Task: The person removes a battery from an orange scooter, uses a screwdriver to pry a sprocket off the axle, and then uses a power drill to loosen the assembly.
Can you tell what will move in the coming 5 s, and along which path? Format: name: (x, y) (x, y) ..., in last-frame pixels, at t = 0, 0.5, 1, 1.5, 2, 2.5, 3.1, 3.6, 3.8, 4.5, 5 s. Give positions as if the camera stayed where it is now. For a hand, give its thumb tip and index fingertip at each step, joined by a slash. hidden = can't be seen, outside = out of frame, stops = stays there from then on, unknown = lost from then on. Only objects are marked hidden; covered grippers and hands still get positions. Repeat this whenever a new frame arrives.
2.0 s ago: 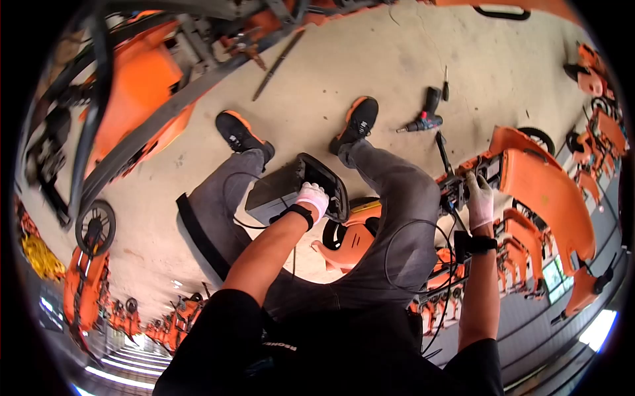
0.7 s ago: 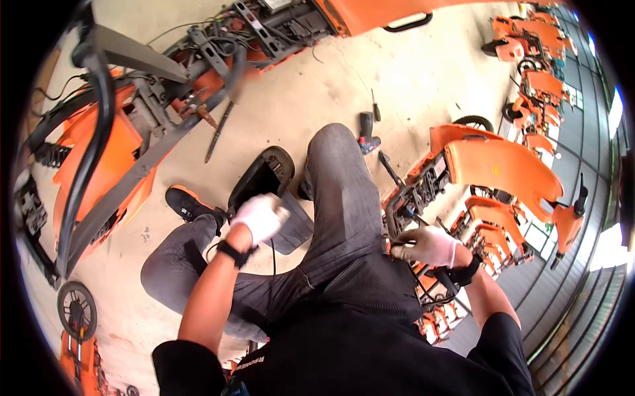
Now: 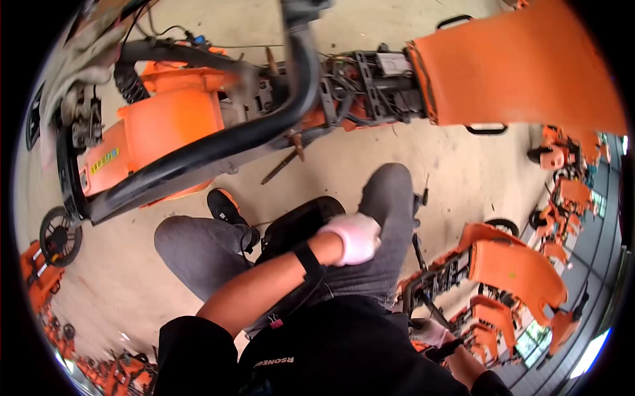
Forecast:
bent metal hand tool: hidden (442, 187) (334, 163) (321, 151) (364, 132) (318, 149) (317, 150) (312, 140) (310, 145) (317, 135) (319, 135)
left hand: (374, 237)/(366, 240) (302, 171)/(291, 177) (305, 144)/(309, 146) (307, 151)/(311, 153) (306, 152)/(311, 155) (308, 153)/(311, 156) (307, 153)/(311, 155) (284, 141)/(300, 145) (285, 138)/(301, 148) (289, 133)/(302, 145) (295, 135)/(306, 149)
right hand: (406, 329)/(404, 324) (443, 195)/(440, 186) (330, 161)/(326, 157) (321, 150)/(324, 156) (367, 137)/(376, 134) (321, 150)/(322, 153) (317, 152)/(320, 156) (315, 145)/(321, 145) (311, 151)/(319, 147) (321, 138)/(327, 105) (314, 137)/(318, 104)

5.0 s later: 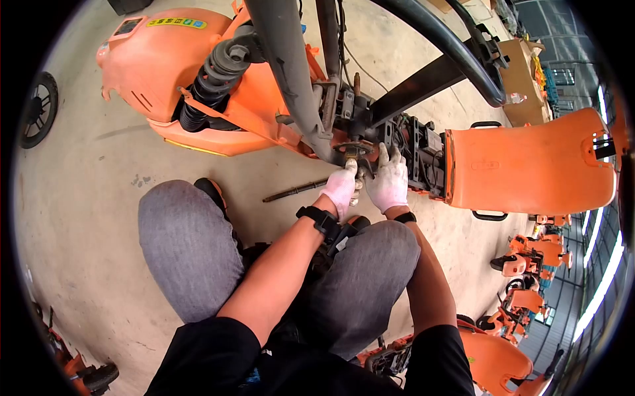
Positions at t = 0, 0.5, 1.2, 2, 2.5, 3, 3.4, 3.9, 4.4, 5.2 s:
bent metal hand tool: (370, 168) (373, 162) (379, 176) (367, 183) (384, 170) (382, 184) (376, 186) (367, 186) (367, 179) (400, 194)
right hand: (365, 168)/(385, 140) (373, 157)/(389, 132) (386, 180)/(379, 192) (363, 195)/(366, 201) (391, 174)/(393, 173) (383, 194)/(383, 203) (371, 193)/(376, 203) (364, 202)/(369, 209) (367, 189)/(366, 191) (412, 205)/(403, 213)

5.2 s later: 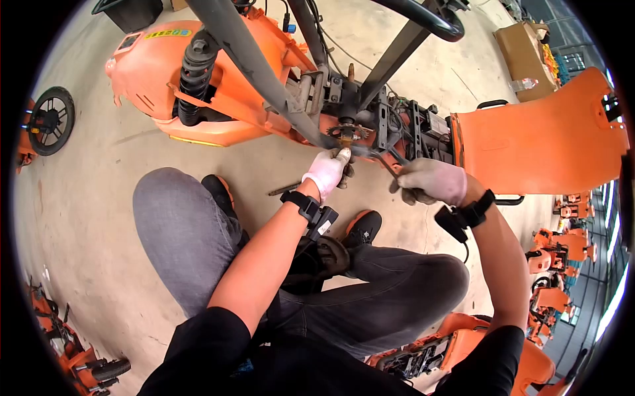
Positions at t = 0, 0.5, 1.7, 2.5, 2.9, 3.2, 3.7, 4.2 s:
bent metal hand tool: (389, 169) (370, 157) (361, 164) (370, 159) (361, 159) (362, 162) (361, 160) (358, 156)
right hand: (403, 180)/(396, 191) (378, 158)/(374, 170) (361, 168)/(363, 167) (375, 170)/(367, 179) (360, 170)/(359, 181) (358, 175)/(362, 175) (358, 176)/(360, 182) (354, 162)/(353, 174)

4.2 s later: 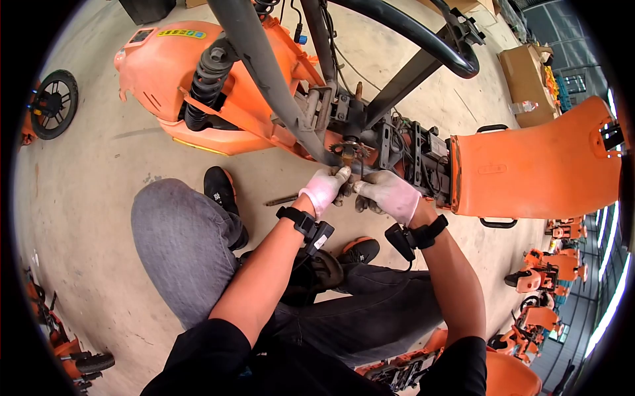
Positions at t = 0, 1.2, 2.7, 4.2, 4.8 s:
right hand: (357, 182)/(354, 194) (366, 189)/(368, 191) (364, 186)/(369, 184) (373, 187)/(373, 200) (355, 194)/(361, 200)

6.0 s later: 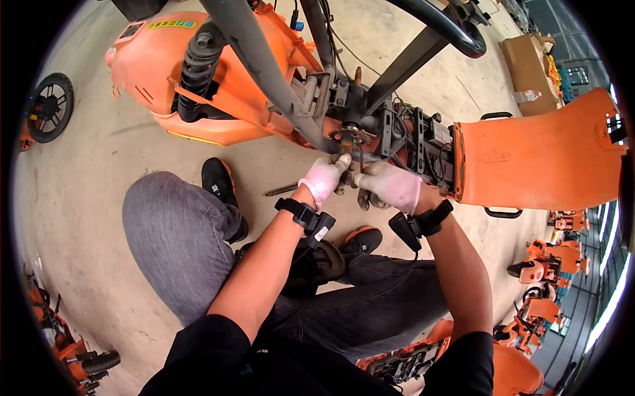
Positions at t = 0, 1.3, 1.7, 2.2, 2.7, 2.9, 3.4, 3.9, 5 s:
bent metal hand tool: (361, 168) (376, 166) (371, 166) (364, 171) (369, 173) (373, 174) (371, 168) (366, 167) (376, 174)
left hand: (349, 152)/(354, 164) (351, 157)/(341, 140) (351, 159)/(341, 139) (352, 157)/(344, 140) (351, 159)/(342, 145) (350, 160)/(342, 153) (352, 161)/(343, 158) stops
right hand: (358, 176)/(357, 192) (377, 177)/(381, 188) (366, 175)/(371, 187) (358, 187)/(362, 193) (372, 185)/(370, 190) (375, 183)/(372, 188) (373, 179)/(374, 184) (367, 176)/(364, 179) (377, 184)/(382, 193)

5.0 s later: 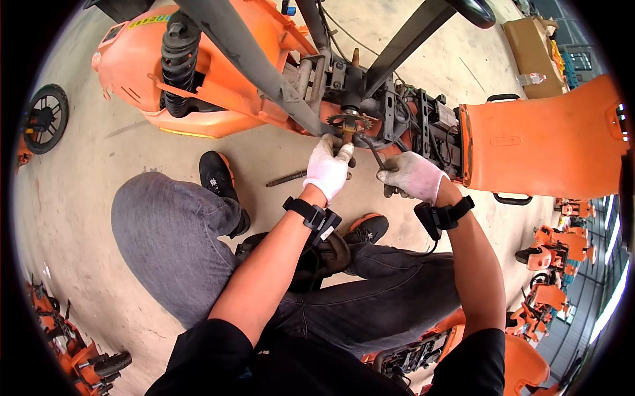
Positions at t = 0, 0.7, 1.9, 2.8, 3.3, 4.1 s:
bent metal hand tool: (379, 160) (375, 152) (385, 164) (368, 159) (369, 154) (361, 159)
left hand: (351, 141)/(345, 146) (351, 142)/(345, 146) (351, 144)/(341, 131) (349, 141)/(342, 141) (349, 141)/(347, 144) (349, 142)/(348, 147)
right hand: (380, 171)/(386, 180) (374, 161)/(377, 172) (386, 178)/(386, 183) (366, 172)/(360, 174) (364, 164)/(361, 168) (352, 176)/(349, 177)

